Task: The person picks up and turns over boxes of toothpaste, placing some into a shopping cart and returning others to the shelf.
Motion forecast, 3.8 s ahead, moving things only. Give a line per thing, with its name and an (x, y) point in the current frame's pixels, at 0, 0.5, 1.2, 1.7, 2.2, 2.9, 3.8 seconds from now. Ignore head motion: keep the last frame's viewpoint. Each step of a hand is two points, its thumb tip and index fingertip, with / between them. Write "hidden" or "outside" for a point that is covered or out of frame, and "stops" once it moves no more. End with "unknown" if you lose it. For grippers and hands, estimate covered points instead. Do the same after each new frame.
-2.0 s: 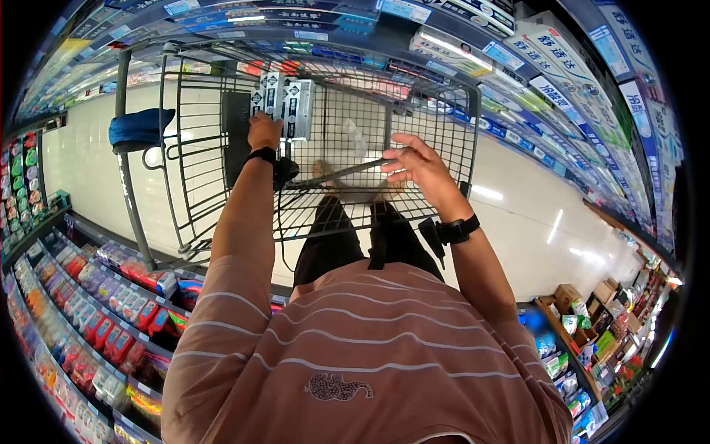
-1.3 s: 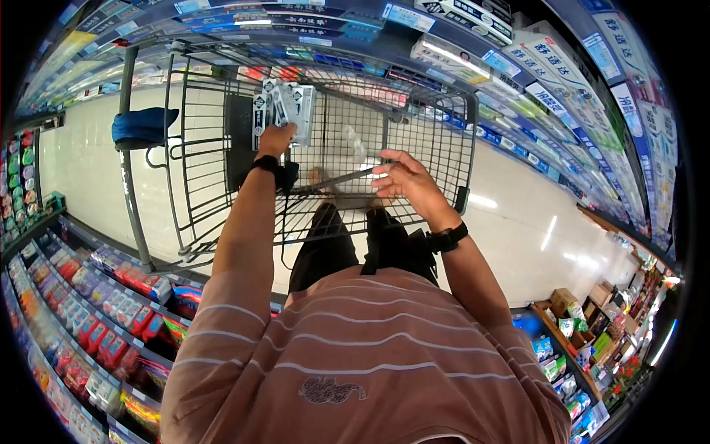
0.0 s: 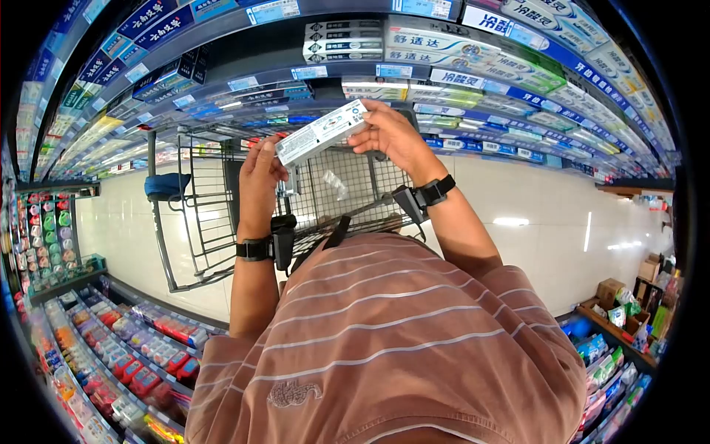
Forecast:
white and navy toothpaste box: (322, 132) (328, 136) (333, 132) (329, 126) (335, 114) (323, 95) (343, 115)
left hand: (266, 144)/(279, 139) (277, 155)/(278, 139) (279, 123)/(292, 144) (267, 113)/(293, 139) (290, 118)/(311, 129) (343, 129)/(338, 128) (300, 125)/(303, 111)
right hand: (368, 112)/(356, 107) (375, 109)/(362, 123) (386, 110)/(372, 135) (377, 117)/(367, 134) (381, 116)/(365, 132) (358, 126)/(342, 129) (389, 96)/(376, 104)

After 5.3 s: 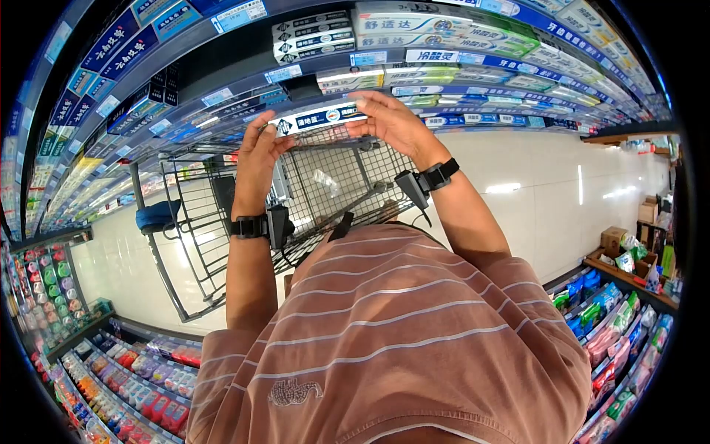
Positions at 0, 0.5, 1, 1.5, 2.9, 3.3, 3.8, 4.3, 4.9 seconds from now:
white and navy toothpaste box: (317, 117) (318, 114) (324, 109) (323, 103) (312, 57) (313, 51) (314, 45) stops
left hand: (269, 127)/(275, 115) (270, 129)/(273, 113) (277, 124)/(282, 111) (281, 116)/(281, 104) (278, 74)/(271, 57) (281, 67)/(273, 52) (281, 59)/(271, 46) (279, 57)/(266, 44) (243, 194)/(239, 196)
right hand: (360, 102)/(348, 96) (360, 106)/(348, 92) (366, 89)/(357, 101) (364, 74)/(355, 101) (353, 47)/(345, 54) (353, 41)/(344, 50) (351, 36)/(342, 49) (356, 42)/(346, 56) (370, 135)/(364, 144)

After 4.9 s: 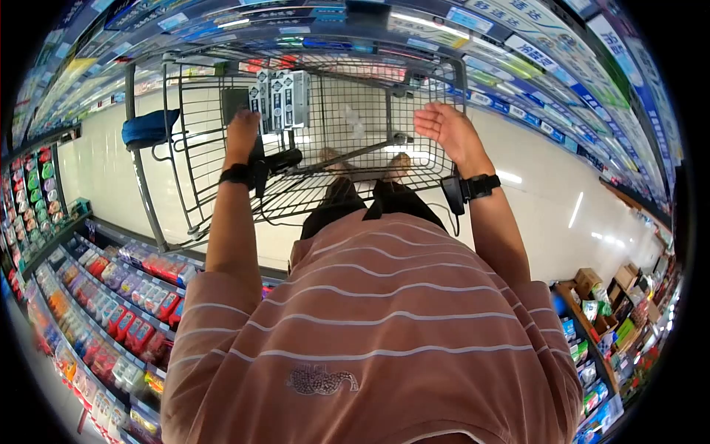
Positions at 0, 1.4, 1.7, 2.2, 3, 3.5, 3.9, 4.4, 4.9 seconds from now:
white and navy toothpaste box: (265, 98) (272, 102) (309, 86) (382, 61) (388, 68) (388, 68) (389, 72) (387, 78) (385, 83)
left hand: (257, 114)/(251, 115) (269, 114)/(275, 123) (304, 115)/(319, 122) (365, 99)/(364, 95) (321, 58)/(329, 44) (314, 66)/(326, 47) (318, 65)/(330, 56) (318, 63)/(331, 78) (315, 64)/(329, 83)
right hand: (437, 102)/(425, 107) (378, 114)/(373, 117) (351, 97)/(347, 87) (418, 71)/(394, 62) (470, 70)/(432, 66) (467, 76)/(441, 69) (466, 73)/(446, 89) (467, 77)/(431, 87) (461, 80)/(426, 94)

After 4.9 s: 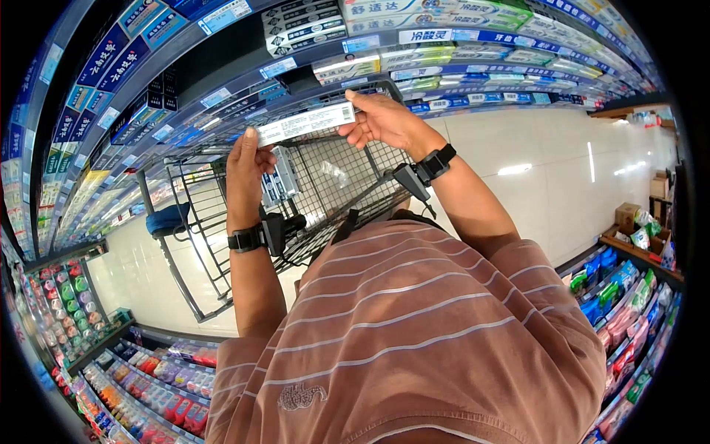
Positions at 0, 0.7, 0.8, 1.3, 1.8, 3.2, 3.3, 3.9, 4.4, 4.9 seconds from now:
white and navy toothpaste box: (305, 123) (311, 120) (310, 117) (298, 111) hidden (299, 90) (275, 84) (291, 34) (302, 6) (299, 6)
left hand: (249, 130)/(267, 139) (250, 129)/(268, 142) (253, 127)/(266, 130) (268, 119)/(274, 120) (417, 144)/(401, 108) (311, 88)/(300, 73) (285, 88)/(280, 79) (276, 66)/(270, 52) (272, 37)/(263, 23) (273, 30)/(260, 19)
right hand: (350, 91)/(338, 116) (355, 97)/(345, 118) (353, 98)/(348, 112) (363, 83)/(349, 94) (267, 195)/(261, 205) (275, 157)/(267, 165) (300, 131)/(294, 135) (356, 41)/(351, 37) (357, 41)/(354, 33) (367, 68)/(360, 62)

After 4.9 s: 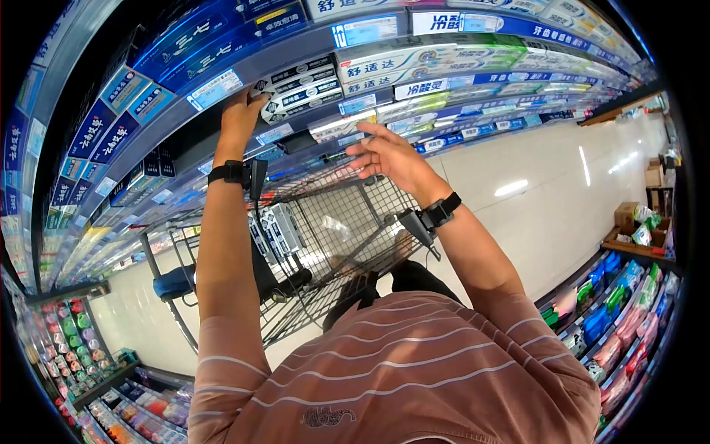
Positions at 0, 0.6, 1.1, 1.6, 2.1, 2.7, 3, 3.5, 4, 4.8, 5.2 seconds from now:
white and navy toothpaste box: hidden (272, 231) (276, 225) (277, 226) (280, 215) (323, 197) (329, 223) (311, 210) (311, 208) stops
left hand: (267, 96)/(252, 81) (257, 232)/(258, 237) (291, 245)/(275, 246) (292, 244)/(279, 247) (279, 241)/(286, 241) (271, 232)/(272, 217) (273, 228)/(270, 191) (265, 232)/(270, 218) (262, 234)/(271, 227) (270, 227)/(274, 215) (259, 223)/(268, 207)
right hand: (367, 140)/(359, 129) (352, 193)/(344, 190) (349, 214)/(343, 212) (350, 216)/(344, 216) (336, 209)/(328, 207) (338, 185)/(321, 200) (343, 202)/(323, 234) (363, 174)/(343, 191) (356, 174)/(340, 195) (359, 164)/(344, 189) (358, 170)/(343, 190)

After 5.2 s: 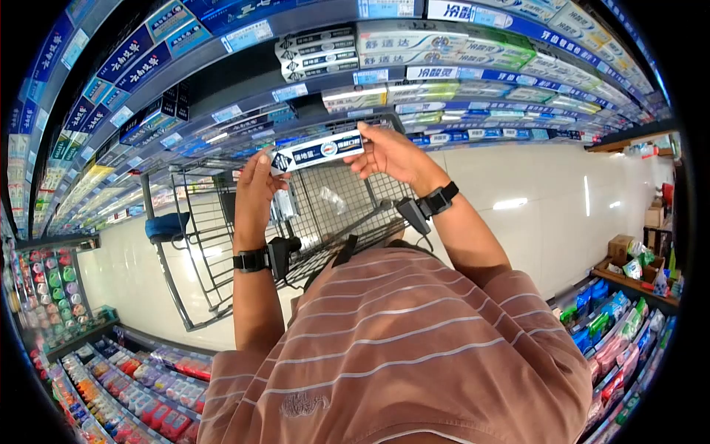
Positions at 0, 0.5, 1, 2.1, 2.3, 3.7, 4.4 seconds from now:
white and navy toothpaste box: (317, 152) (322, 138) (325, 128) (323, 130) (324, 127) (316, 55) hidden
left hand: (263, 157)/(273, 148) (271, 144)/(282, 141) (273, 135)/(283, 134) (279, 147)/(278, 125) (281, 141)/(282, 123) (285, 71)/(273, 64) (257, 195)/(254, 198)
right hand: (363, 124)/(346, 143) (367, 112)/(355, 137) (370, 105)/(363, 128) (368, 134)/(364, 109) (369, 116)/(366, 112) (351, 74)/(351, 63) (364, 163)/(360, 162)

